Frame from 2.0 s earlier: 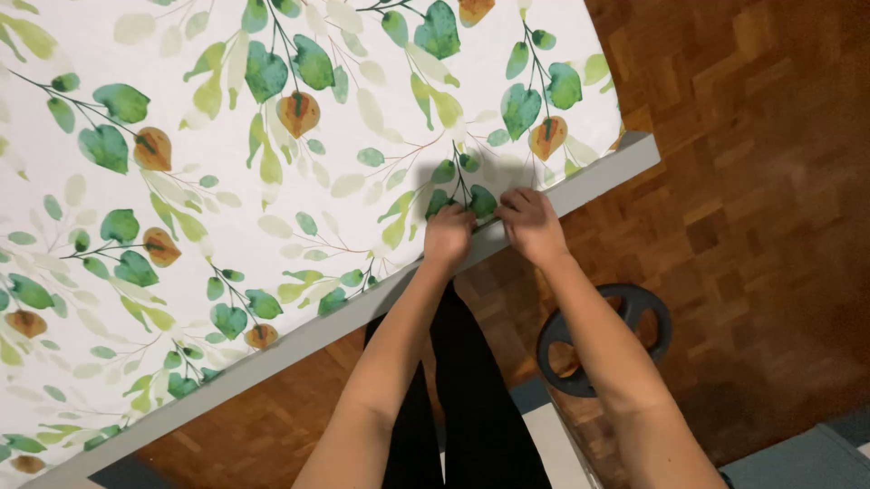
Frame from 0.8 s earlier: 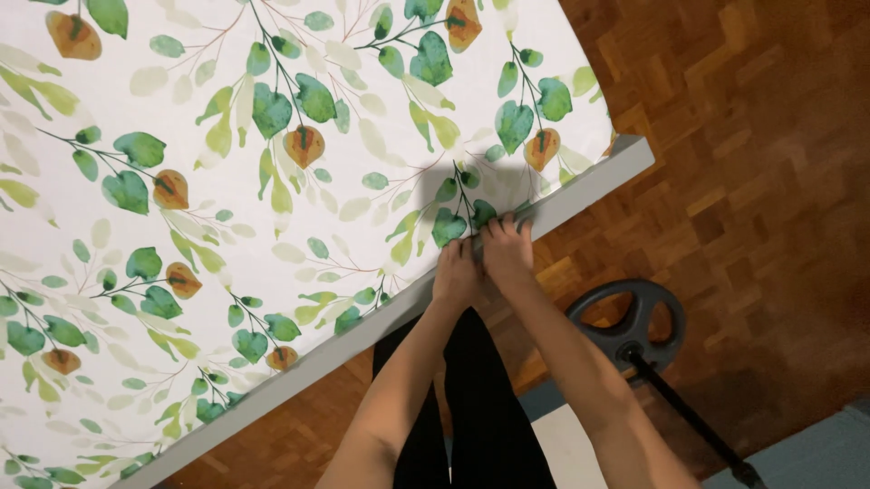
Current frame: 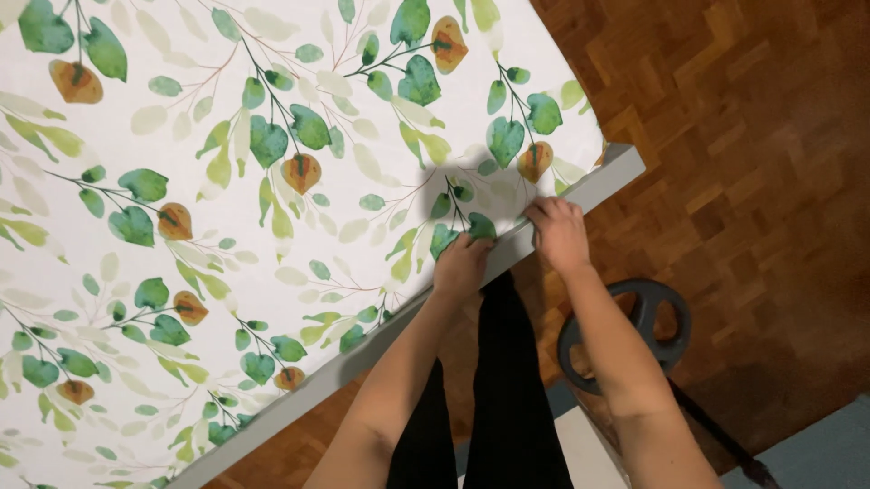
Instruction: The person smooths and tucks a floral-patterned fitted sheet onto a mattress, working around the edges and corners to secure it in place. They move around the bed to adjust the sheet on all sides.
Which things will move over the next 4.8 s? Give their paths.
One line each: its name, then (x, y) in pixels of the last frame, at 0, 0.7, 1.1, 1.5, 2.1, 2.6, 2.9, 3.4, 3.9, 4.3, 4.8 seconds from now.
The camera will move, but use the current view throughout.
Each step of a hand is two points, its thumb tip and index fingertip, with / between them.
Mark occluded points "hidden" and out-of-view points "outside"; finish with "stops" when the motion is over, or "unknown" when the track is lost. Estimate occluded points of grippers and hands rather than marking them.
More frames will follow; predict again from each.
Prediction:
floral fitted sheet: (252, 197) (304, 210) (303, 216) (303, 210) (297, 210) (294, 208) (300, 199) (300, 183) (294, 188) stops
left hand: (487, 255)/(489, 248) (507, 214)/(508, 219) (510, 215)/(507, 217) (509, 218)/(507, 217) (522, 222)/(514, 223) (524, 225)/(517, 218) (543, 214)/(541, 204) (579, 198)/(573, 183) (585, 204)/(565, 185) (581, 207)/(568, 177) (574, 206)/(560, 184)
right hand: (535, 219)/(526, 215) (525, 203)/(528, 202) (532, 205)/(533, 206) (547, 211)/(531, 203) (532, 215)/(521, 205) (544, 211)/(536, 208) (579, 172)/(586, 158) (580, 172)/(578, 169) (577, 153)/(570, 156) (579, 161)/(583, 161) (582, 154)/(585, 152)

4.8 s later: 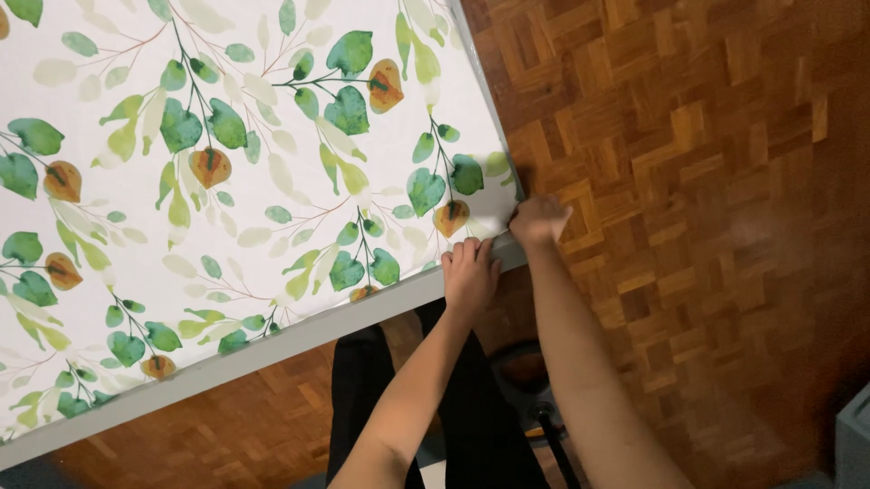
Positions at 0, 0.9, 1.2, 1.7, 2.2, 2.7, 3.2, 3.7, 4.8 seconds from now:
floral fitted sheet: (224, 171) (216, 185) (213, 191) (206, 199) (202, 204) (212, 202) (220, 200) (216, 197) (225, 194)
left hand: (499, 264)/(490, 240) (428, 280)/(423, 272) (435, 282)/(427, 271) (407, 291)/(396, 275) (417, 276)/(416, 273) (432, 256)/(428, 256) (435, 250)/(431, 252) (438, 261)/(436, 256) (453, 246)/(453, 242)
right hand: (524, 215)/(530, 214) (466, 276)/(452, 263) (458, 263)/(454, 260) (456, 258)/(461, 251) (425, 257)/(425, 259) (446, 256)/(444, 256) (445, 254)/(444, 250) (443, 249)/(443, 254) (471, 236)/(471, 241)

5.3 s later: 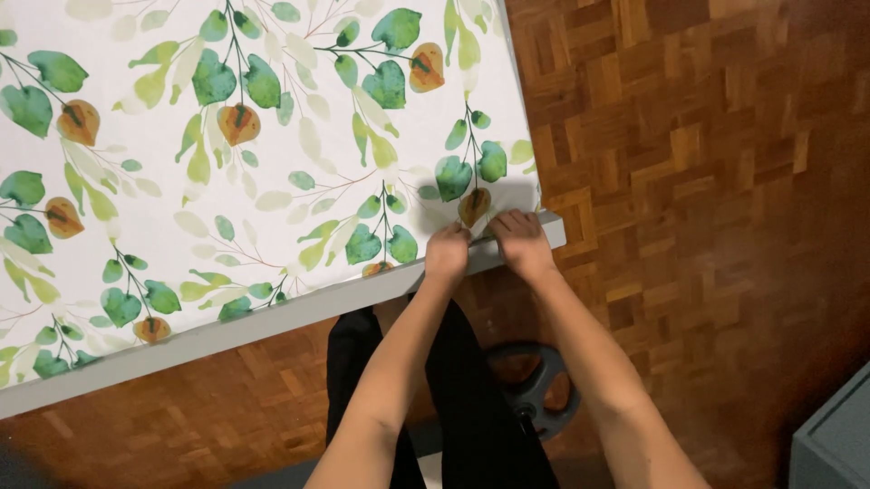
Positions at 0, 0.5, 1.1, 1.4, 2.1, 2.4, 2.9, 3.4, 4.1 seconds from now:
floral fitted sheet: (242, 158) (232, 151) (246, 143) (244, 140) (246, 138) (262, 151) (264, 160) stops
left hand: (467, 236)/(465, 241) (466, 239)/(460, 233) (479, 220)/(476, 225) (488, 240)/(475, 224) (486, 235)/(482, 233) (486, 231)/(479, 230) (484, 231)/(476, 227) (483, 229)/(477, 227) (495, 228)/(490, 226)
right hand: (496, 228)/(491, 226) (507, 217)/(503, 211) (506, 219)/(501, 210) (507, 218)/(500, 215) (505, 226)/(503, 223) (500, 220)/(500, 214) (494, 220)/(493, 222) (490, 222)/(491, 220) (507, 223)/(505, 214)

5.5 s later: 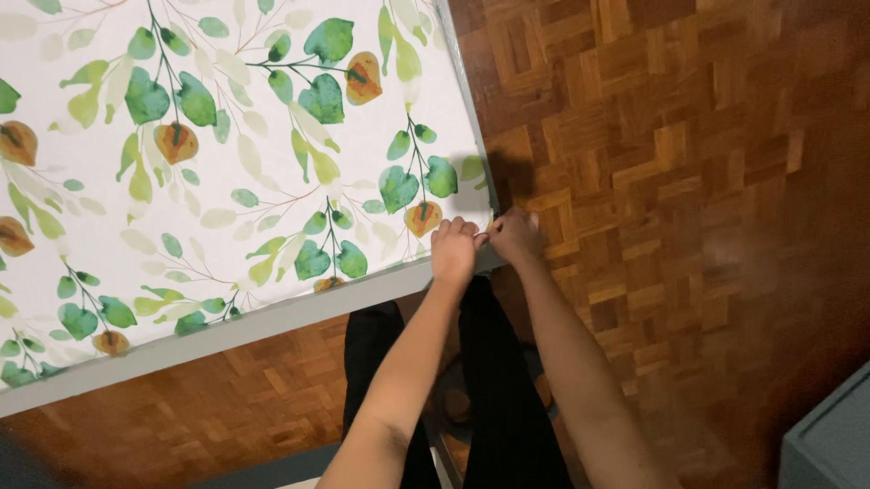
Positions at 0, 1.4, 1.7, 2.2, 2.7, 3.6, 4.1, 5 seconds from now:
floral fitted sheet: (220, 160) (217, 167) outside stops
left hand: (487, 237)/(473, 233) (468, 243)/(460, 228) (472, 257)/(464, 236) (374, 328)/(360, 308) (228, 416)/(208, 400) outside/(41, 476) outside outside
right hand: (493, 232)/(497, 236) (470, 244)/(464, 225) (488, 250)/(475, 220) (404, 309)/(389, 283) (245, 392)/(213, 381) outside outside outside

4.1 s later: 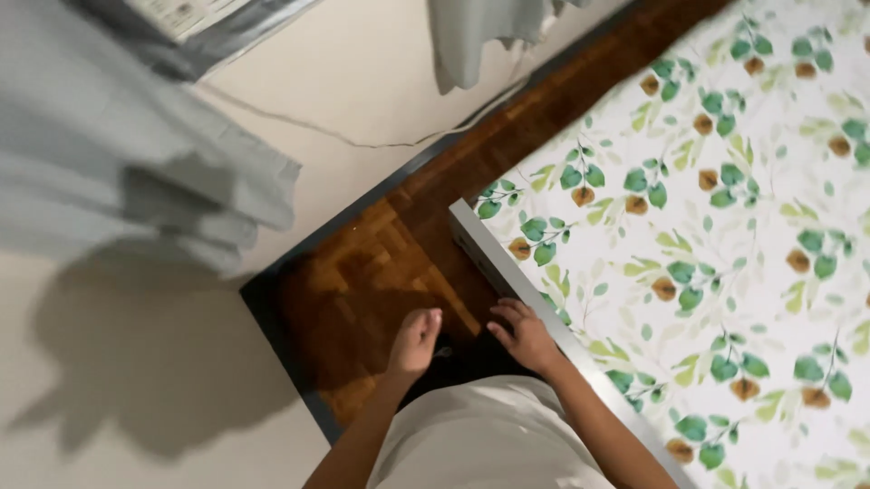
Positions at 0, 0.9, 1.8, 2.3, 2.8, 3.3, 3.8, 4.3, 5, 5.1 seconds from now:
floral fitted sheet: (714, 251) (714, 251) (605, 261) (598, 249) (599, 251) (600, 248) (601, 248) (603, 252) (622, 246) (623, 249)
left hand: (440, 316)/(441, 312) (470, 221)/(475, 222) (472, 223)/(471, 225) (482, 204)/(484, 204) (483, 204)/(483, 205) (480, 208)/(480, 208) (479, 207)/(478, 215) (484, 185)/(488, 187) (522, 198)/(509, 200) (513, 200)/(507, 203)
right hand: (490, 326)/(491, 310) (506, 237)/(511, 230) (478, 222)/(488, 217) (487, 208)/(496, 196) (490, 208)/(497, 199) (488, 200)/(488, 192) (487, 204)/(488, 202) (490, 227)/(485, 234) (522, 185)/(538, 182) (520, 182)/(553, 181)

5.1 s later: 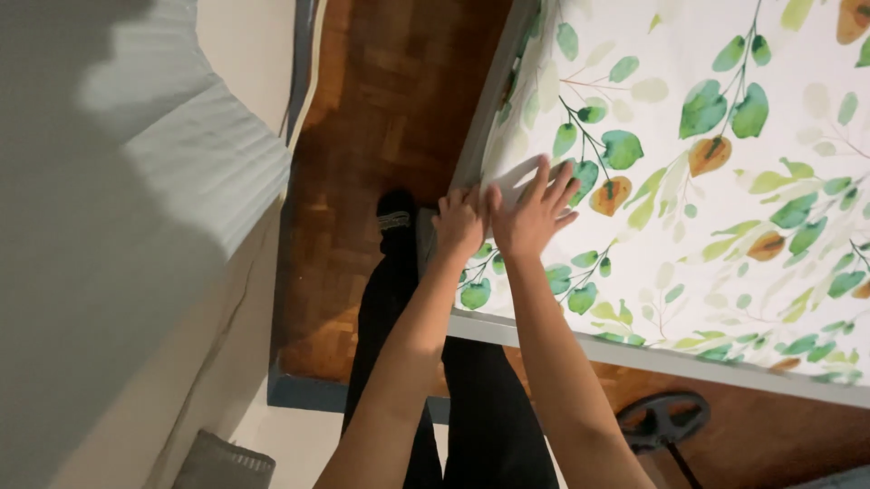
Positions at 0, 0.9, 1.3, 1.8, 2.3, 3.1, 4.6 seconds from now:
floral fitted sheet: (687, 179) (690, 128) (689, 125) (683, 117) (693, 107) (703, 94) (798, 79)
left hand: (489, 202)/(478, 192) (496, 145)/(472, 97) (497, 144)/(471, 106) (474, 114)/(455, 94) (512, 103)/(491, 68) (505, 66)/(509, 56) (534, 67)/(528, 68)
right hand: (491, 191)/(544, 159) (493, 150)/(556, 130) (510, 141)/(568, 112) (504, 131)/(573, 87) (503, 114)/(571, 88) (525, 78)/(599, 51) (530, 85)/(540, 81)

